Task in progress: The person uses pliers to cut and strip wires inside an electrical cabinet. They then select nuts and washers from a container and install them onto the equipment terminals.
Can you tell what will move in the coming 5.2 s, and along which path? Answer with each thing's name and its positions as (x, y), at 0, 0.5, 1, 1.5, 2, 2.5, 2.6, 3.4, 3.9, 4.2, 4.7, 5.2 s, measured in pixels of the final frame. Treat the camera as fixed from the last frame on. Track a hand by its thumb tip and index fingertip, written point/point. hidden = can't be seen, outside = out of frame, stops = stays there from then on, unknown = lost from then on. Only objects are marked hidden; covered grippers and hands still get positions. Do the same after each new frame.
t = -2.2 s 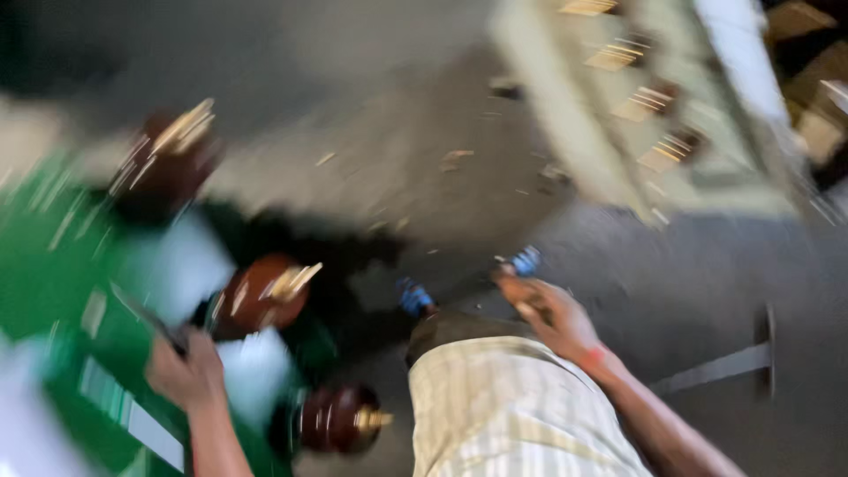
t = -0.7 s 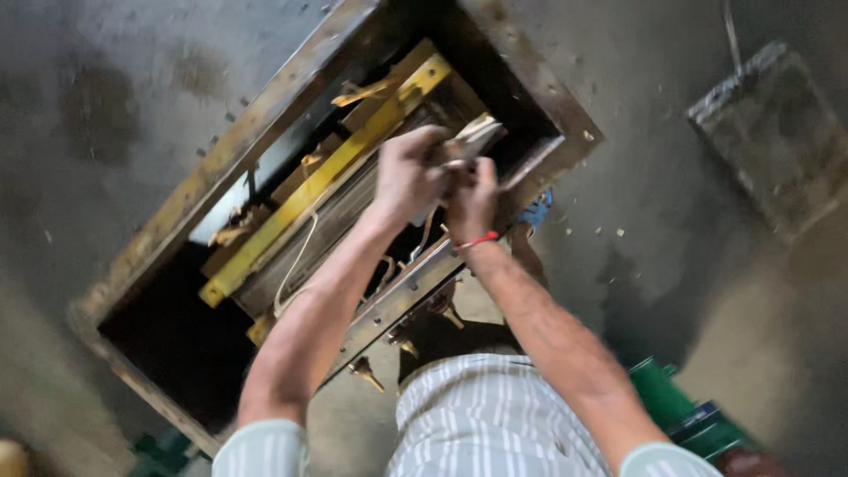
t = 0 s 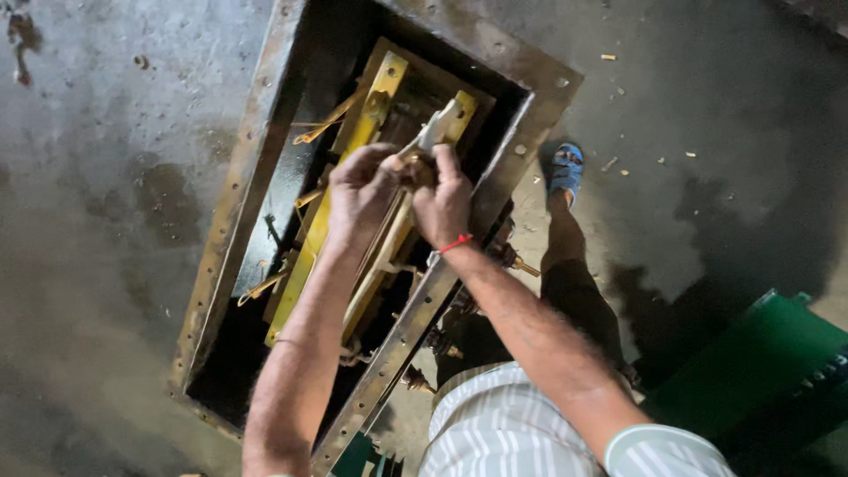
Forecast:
steel knife: (429, 136) (439, 149) (418, 175) (432, 145) (403, 163) (381, 242) (406, 287) (460, 164) (457, 138) (461, 143) (466, 131) (453, 148)
thick white insulated lead wire: (444, 117) (438, 129) (438, 124) (443, 123) (442, 128) (440, 140) (440, 140) (440, 140) (435, 140) (449, 131) (447, 134) (459, 124)
left hand: (400, 164)/(401, 156) (400, 165)/(403, 156) (403, 163)/(409, 152) (406, 162)/(412, 156) (394, 165)/(394, 168) (368, 233)/(375, 216) (402, 277)/(401, 260) (383, 214)/(389, 202) (422, 165)/(435, 146) (433, 159)/(444, 144) (445, 147)/(454, 138) (444, 151)/(450, 142)
right hand: (420, 156)/(425, 153) (420, 180)/(418, 171) (415, 188)/(418, 159) (424, 179)/(423, 167) (418, 188)/(418, 157) (400, 259)/(392, 243) (419, 304)/(414, 297) (451, 180)/(455, 160) (440, 153)/(454, 149) (442, 166)/(451, 152) (457, 147)/(467, 149) (450, 155)/(459, 156)

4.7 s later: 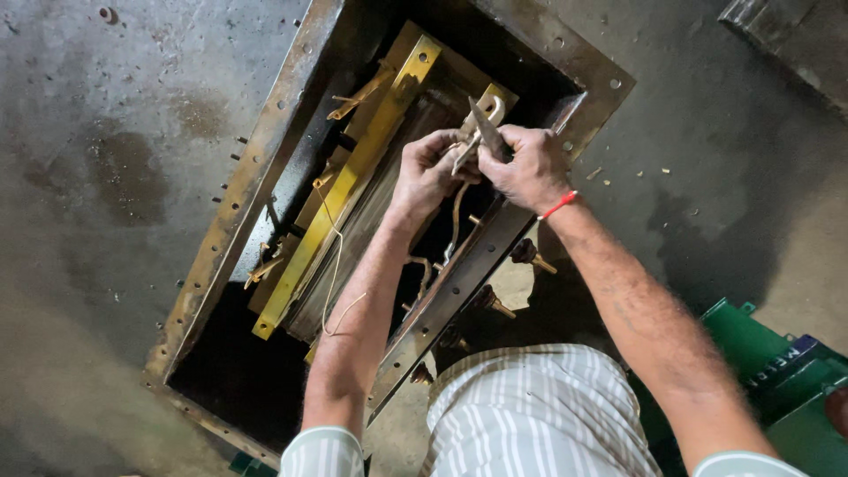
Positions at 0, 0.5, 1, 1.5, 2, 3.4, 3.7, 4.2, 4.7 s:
steel knife: (488, 133) (476, 149) (560, 110) (653, 211) (632, 184) outside outside outside hidden
left hand: (466, 148)/(474, 139) (463, 152)/(469, 143) (458, 134)/(467, 138) (480, 299)/(490, 291) (573, 278)/(550, 285) outside outside outside outside
right hand: (481, 149)/(489, 151) (474, 156)/(484, 157) (534, 134)/(531, 145) (630, 229)/(643, 218) (627, 213)/(618, 192) (551, 312)/(501, 333) (646, 303)/(590, 328) (687, 277)/(619, 292) (699, 303)/(636, 307)

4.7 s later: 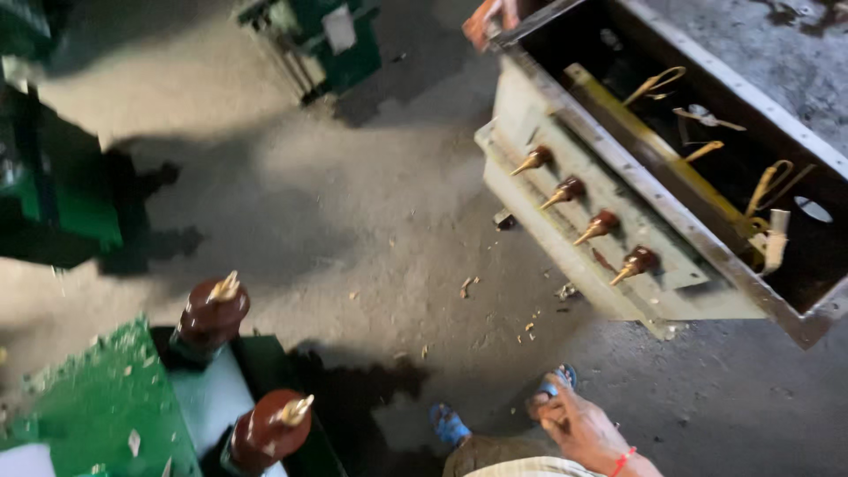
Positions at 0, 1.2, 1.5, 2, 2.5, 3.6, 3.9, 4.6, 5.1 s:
red-handled pliers: hidden (706, 301) (697, 304) (727, 283) (727, 284) (710, 289) (715, 286) (733, 274) (712, 275)
thick white insulated lead wire: (769, 270) (769, 270) (771, 273) (780, 272) (771, 276) (758, 283) stops
left hand: (277, 405)/(266, 403) (759, 231)/(749, 224) (760, 250)/(763, 249) (767, 247)/(772, 245) (736, 248)/(735, 241) (732, 249)/(729, 250) (712, 248)/(718, 248) (717, 255)/(721, 257) (726, 262)/(725, 259)
right hand: (545, 423)/(546, 371) (662, 333)/(671, 312) (659, 336)/(660, 318) (690, 320)/(684, 302) (698, 316)/(673, 289) (677, 318)/(653, 301) (693, 319)/(661, 300) (704, 295)/(681, 289) (672, 289)/(652, 281)

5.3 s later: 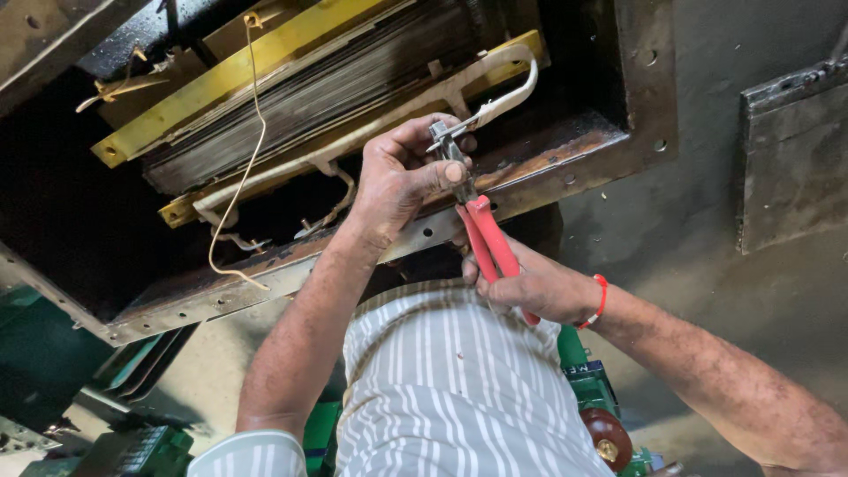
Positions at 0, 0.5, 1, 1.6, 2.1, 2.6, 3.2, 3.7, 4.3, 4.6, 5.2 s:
red-handled pliers: (476, 212) (473, 220) (459, 230) (442, 222) (456, 212) (498, 199) (494, 212) (478, 259) (491, 217) (493, 213) (496, 210)
thick white insulated lead wire: (505, 105) (503, 101) (503, 101) (493, 105) (484, 109) (484, 116) (499, 121) (495, 107) (489, 118) stops
left hand: (460, 169)/(457, 122) (457, 178)/(452, 129) (447, 187)/(440, 143) (440, 180)/(434, 139) (447, 167)/(447, 125) (468, 168)/(446, 94) (459, 155)/(454, 132) (429, 126)/(422, 124) (432, 164)/(429, 113) (448, 167)/(449, 118) (450, 162)/(459, 132)
right hand: (485, 299)/(461, 265) (488, 306)/(462, 274) (478, 310)/(458, 270) (470, 316)/(433, 273) (466, 294)/(444, 256) (517, 274)/(484, 230) (520, 297)/(478, 219) (525, 328)/(469, 271) (542, 308)/(470, 240) (552, 310)/(473, 236) (534, 304)/(477, 233)

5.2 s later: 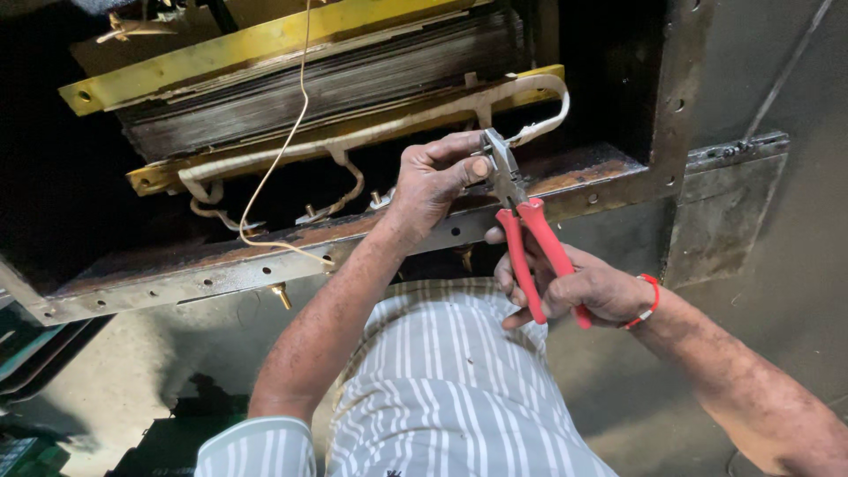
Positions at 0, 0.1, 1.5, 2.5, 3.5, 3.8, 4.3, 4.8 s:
red-handled pliers: (521, 216) (520, 214) (550, 209) (502, 210) (522, 203) (493, 255) (656, 225) (719, 150)
thick white insulated lead wire: (541, 129) (542, 126) (536, 109) (537, 114) (538, 121) (538, 121) (538, 121) (558, 100)
left hand: (483, 166)/(490, 140) (485, 165)/(492, 138) (512, 148)/(513, 140) (501, 174)/(503, 119) (437, 183)/(381, 63) (458, 279)/(505, 218) (630, 304)/(610, 215) (554, 162)/(555, 96)
right hand: (552, 305)/(494, 236) (546, 307)/(487, 244) (548, 294)/(541, 263) (498, 294)/(489, 261) (563, 293)/(490, 228) (542, 312)/(483, 268) (662, 281)/(666, 243) (814, 149)/(803, 107)

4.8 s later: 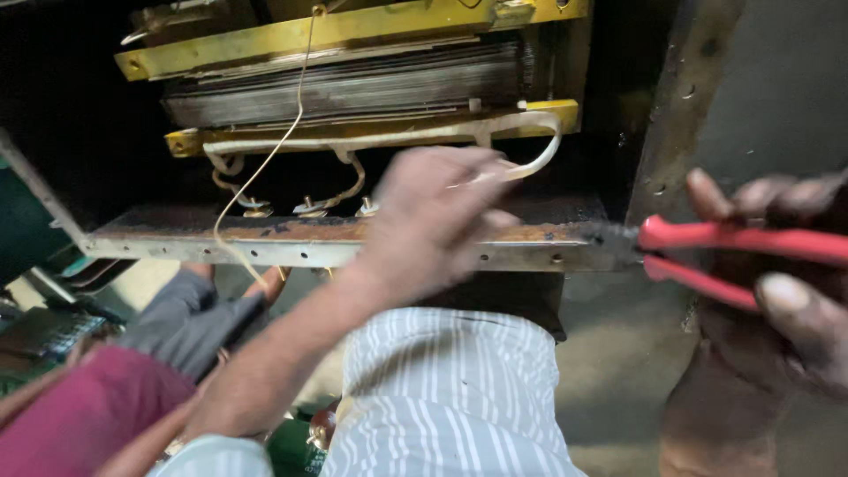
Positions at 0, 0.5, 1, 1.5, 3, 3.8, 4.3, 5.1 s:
red-handled pliers: (689, 252) (510, 147) (476, 143) (486, 233) (488, 305) (464, 271) (458, 260) (481, 256)
thick white insulated lead wire: (530, 167) (500, 197) (500, 206) (533, 196) (524, 214) (532, 222) (526, 222) (541, 209)
left hand: (504, 232)/(503, 178) (425, 217)/(427, 204) (442, 233)/(439, 218) (427, 220)/(439, 196) (438, 247)/(441, 236) (505, 356)/(518, 357) (483, 381)/(497, 373) (481, 369)/(508, 361)
right hand: (783, 282)/(787, 233) (544, 179)/(556, 49) (479, 151)/(489, 82) (473, 289)/(496, 295) (510, 347)/(542, 337) (452, 333)/(476, 327) (371, 302)/(393, 300) (519, 330)/(541, 348)

